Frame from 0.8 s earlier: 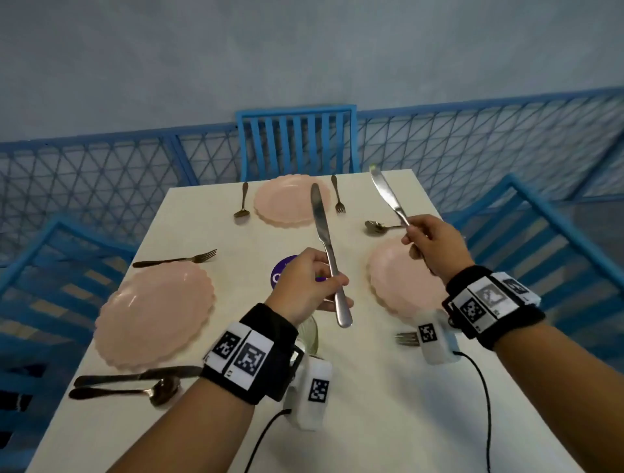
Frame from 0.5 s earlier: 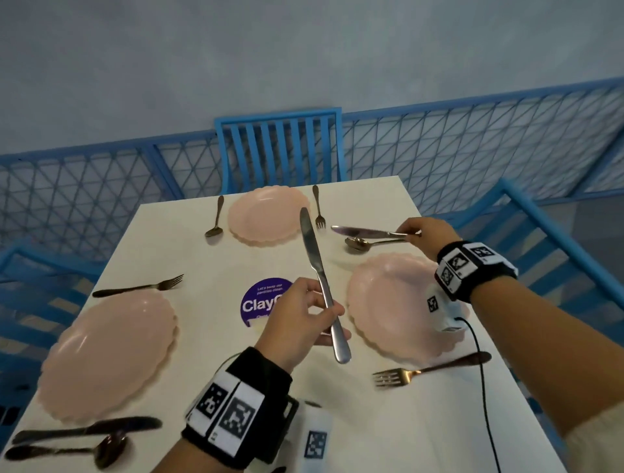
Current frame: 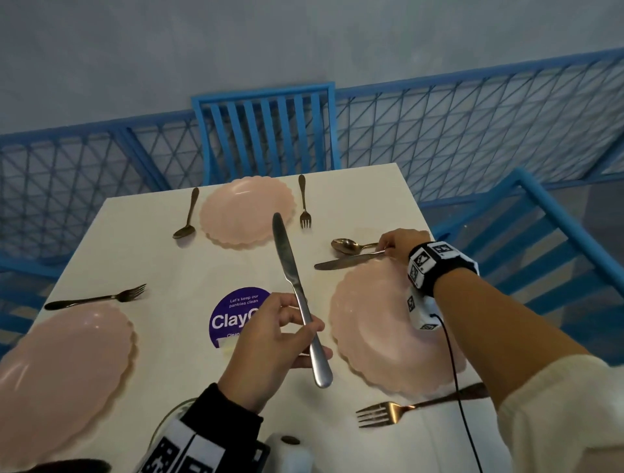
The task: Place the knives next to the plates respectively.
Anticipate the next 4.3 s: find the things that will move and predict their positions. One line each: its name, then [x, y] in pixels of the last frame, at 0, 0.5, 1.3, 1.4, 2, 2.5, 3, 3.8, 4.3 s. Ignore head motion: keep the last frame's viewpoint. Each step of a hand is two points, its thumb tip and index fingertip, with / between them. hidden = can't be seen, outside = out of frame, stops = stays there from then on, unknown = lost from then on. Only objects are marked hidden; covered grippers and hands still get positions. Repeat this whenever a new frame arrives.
right hand: [388, 248]/[378, 251] [386, 253]/[380, 245] [388, 237]/[385, 230] [387, 240]/[384, 234] unknown

